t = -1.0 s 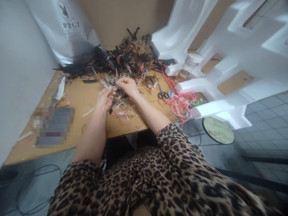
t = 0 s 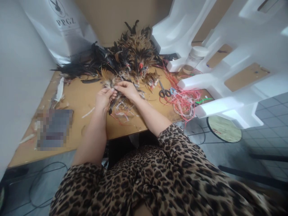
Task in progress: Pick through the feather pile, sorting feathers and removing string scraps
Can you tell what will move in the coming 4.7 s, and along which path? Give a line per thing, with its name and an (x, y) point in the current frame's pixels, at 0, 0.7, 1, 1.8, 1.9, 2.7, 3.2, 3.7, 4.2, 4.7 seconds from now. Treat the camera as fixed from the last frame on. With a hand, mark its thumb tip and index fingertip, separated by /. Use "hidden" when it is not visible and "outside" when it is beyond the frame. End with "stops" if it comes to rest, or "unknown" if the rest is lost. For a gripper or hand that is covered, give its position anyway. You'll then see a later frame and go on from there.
small bunch of brown feathers: (108, 80) (111, 84) (109, 82) (109, 82) (105, 81) (101, 81) (101, 80) stops
left hand: (115, 88)/(115, 91) (115, 92)/(114, 92) (115, 91)/(114, 93) (115, 89)/(114, 92) (113, 89)/(111, 91) (109, 87)/(109, 89) stops
right hand: (114, 86)/(116, 88) (114, 89)/(114, 88) (115, 86)/(116, 87) (115, 87)/(115, 88) (114, 89)/(115, 90) (122, 114)/(125, 114) (124, 109)/(120, 109) (122, 106)/(121, 106) (129, 111)/(126, 110) (126, 107)/(123, 107)

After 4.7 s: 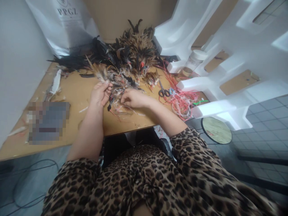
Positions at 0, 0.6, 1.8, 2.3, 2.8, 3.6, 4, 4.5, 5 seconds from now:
small bunch of brown feathers: (101, 73) (100, 73) (93, 73) (100, 74) (107, 77) (103, 75) (94, 72) (96, 72) (105, 75)
thin red string piece: hidden hidden (123, 84) (121, 84) (120, 87) (122, 91) (127, 81) (122, 75) (119, 81)
left hand: (110, 81)/(108, 83) (109, 80)/(107, 83) (103, 78)/(103, 81) (109, 82)/(109, 83) (115, 87)/(116, 86) (112, 83)/(111, 84) (105, 79)/(104, 81) (106, 80)/(106, 82) (114, 84)/(114, 84)
right hand: (126, 103)/(123, 103) (123, 103)/(122, 105) (122, 89)/(122, 91) (125, 84)/(126, 84) (123, 84)/(125, 84) (126, 93)/(126, 93) (130, 83)/(129, 83) (125, 79)/(125, 80) (120, 80)/(121, 82)

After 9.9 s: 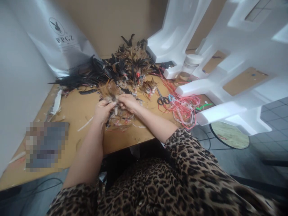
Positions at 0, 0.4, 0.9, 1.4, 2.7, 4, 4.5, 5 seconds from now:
small bunch of brown feathers: (109, 92) (107, 91) (111, 92) (114, 94) (118, 95) (111, 92) (112, 98) (113, 102)
left hand: (116, 104)/(114, 104) (115, 102)/(113, 103) (116, 103)/(114, 104) (118, 104)/(116, 104) (120, 107)/(119, 107) (116, 102)/(115, 103) (118, 105)/(117, 105) (123, 110)/(121, 112)
right hand: (116, 98)/(118, 100) (116, 99)/(117, 99) (119, 100)/(119, 102) (118, 100)/(120, 98) (122, 99)/(125, 97) (118, 93)/(120, 94) (115, 99)/(114, 99) (115, 103)/(114, 105)

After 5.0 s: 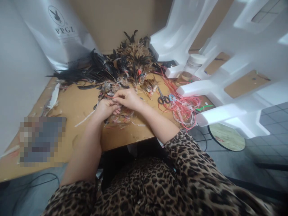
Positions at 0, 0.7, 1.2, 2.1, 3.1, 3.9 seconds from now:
small bunch of brown feathers: (112, 98) (120, 89) (112, 88) (113, 96) (113, 95) (118, 87)
left hand: (123, 107)/(120, 109) (120, 101)/(119, 103) (114, 96)/(114, 97) (118, 102)/(119, 105) (118, 101)/(118, 102) (115, 99)/(114, 99)
right hand: (115, 99)/(114, 101) (120, 95)/(121, 95) (117, 97)/(118, 97) (114, 101)/(116, 102) (115, 99)/(116, 100) (115, 95)/(120, 96)

